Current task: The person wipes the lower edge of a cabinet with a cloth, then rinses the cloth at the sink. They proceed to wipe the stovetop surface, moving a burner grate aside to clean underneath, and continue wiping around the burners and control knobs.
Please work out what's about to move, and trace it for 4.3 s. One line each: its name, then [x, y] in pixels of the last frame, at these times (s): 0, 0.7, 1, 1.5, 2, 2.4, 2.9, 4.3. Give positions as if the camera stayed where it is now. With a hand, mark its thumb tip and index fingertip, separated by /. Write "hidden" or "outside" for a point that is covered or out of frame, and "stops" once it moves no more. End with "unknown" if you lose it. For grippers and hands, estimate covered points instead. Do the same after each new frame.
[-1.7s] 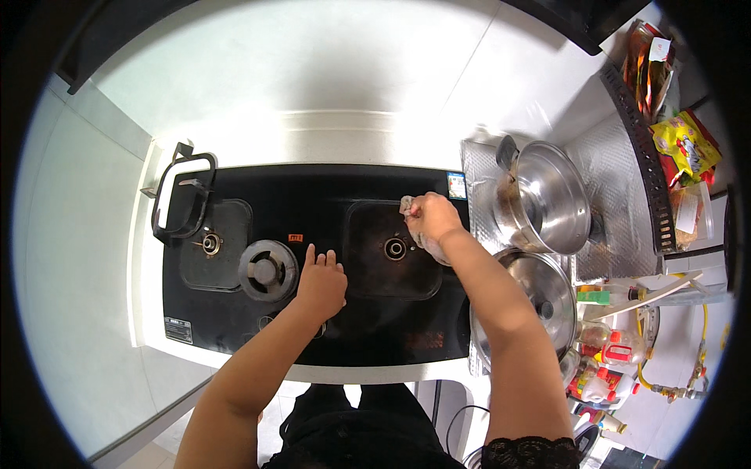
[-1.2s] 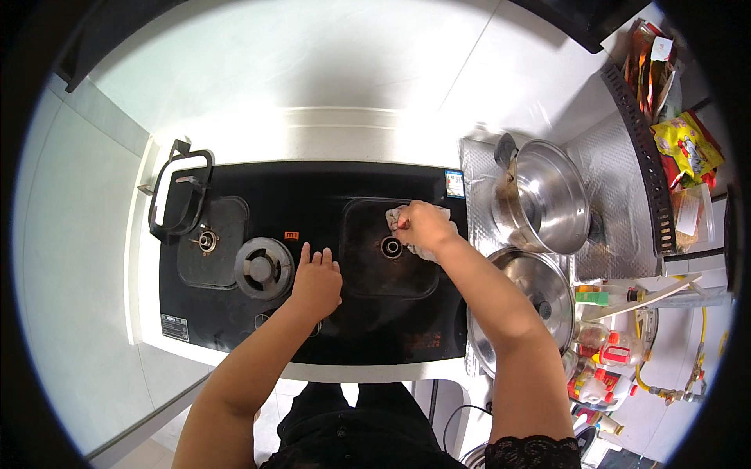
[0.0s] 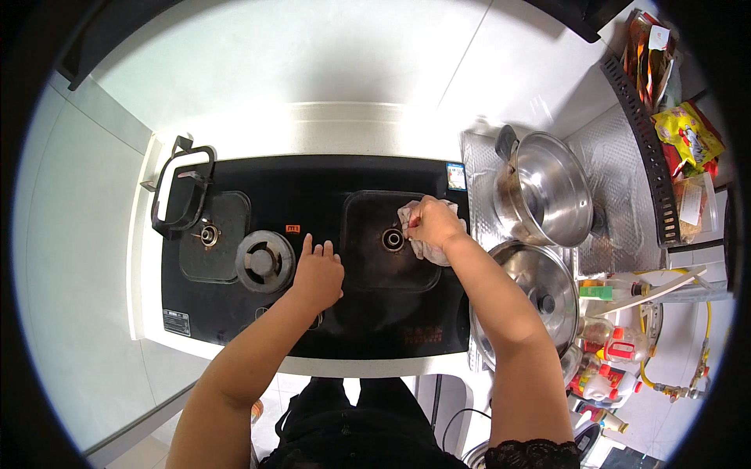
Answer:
crumpled pale gray cloth: [425, 234] [428, 232] [423, 222] [418, 222] [424, 225] [427, 233] [423, 275] [411, 289]
right hand: [410, 234]/[413, 226] [415, 229]/[415, 220] [411, 218]/[405, 211] [407, 220]/[404, 218] [410, 230]/[407, 228] [422, 226]/[418, 222] [414, 256]/[412, 253] [409, 265]/[404, 260]

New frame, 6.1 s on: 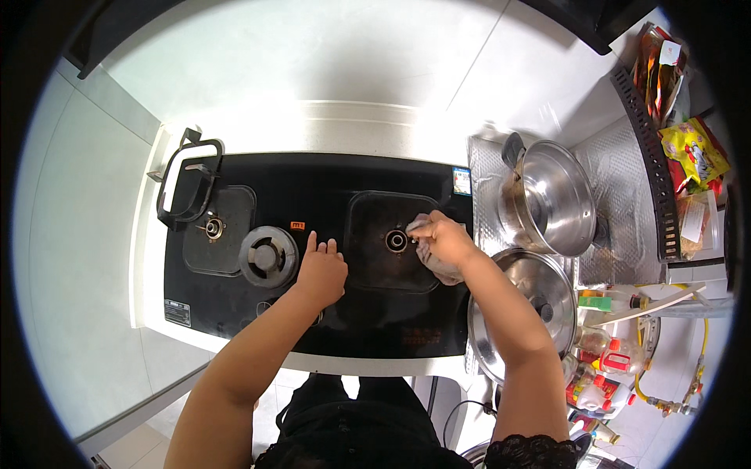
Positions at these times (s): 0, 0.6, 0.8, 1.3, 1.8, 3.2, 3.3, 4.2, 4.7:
crumpled pale gray cloth: [435, 254] [436, 262] [429, 242] [416, 273] [402, 290] [391, 280] [390, 279] [388, 281] [384, 268]
right hand: [427, 239]/[412, 234] [425, 243]/[415, 235] [423, 226]/[414, 215] [415, 260]/[415, 247] [397, 276]/[394, 264] [384, 282]/[392, 265] [382, 277]/[390, 260] [385, 283]/[390, 261] [378, 266]/[391, 244]

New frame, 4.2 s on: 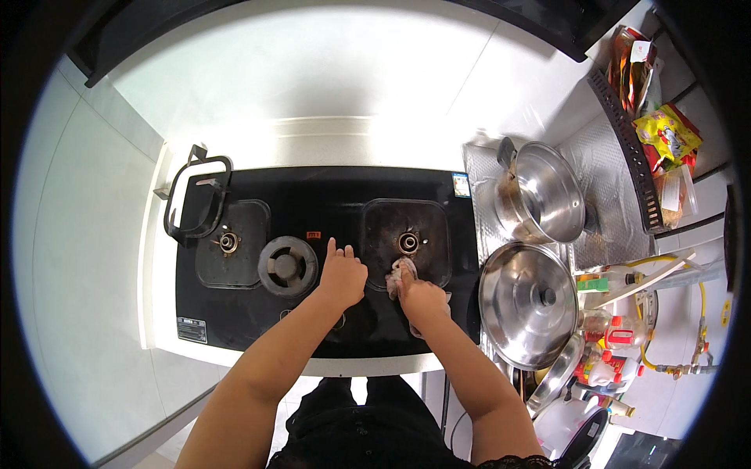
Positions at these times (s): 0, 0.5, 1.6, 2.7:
crumpled pale gray cloth: [402, 281] [397, 270] [412, 267] [439, 285]
right hand: [400, 284]/[402, 263] [391, 269]/[403, 247] [409, 269]/[411, 251] [436, 251]/[437, 254]

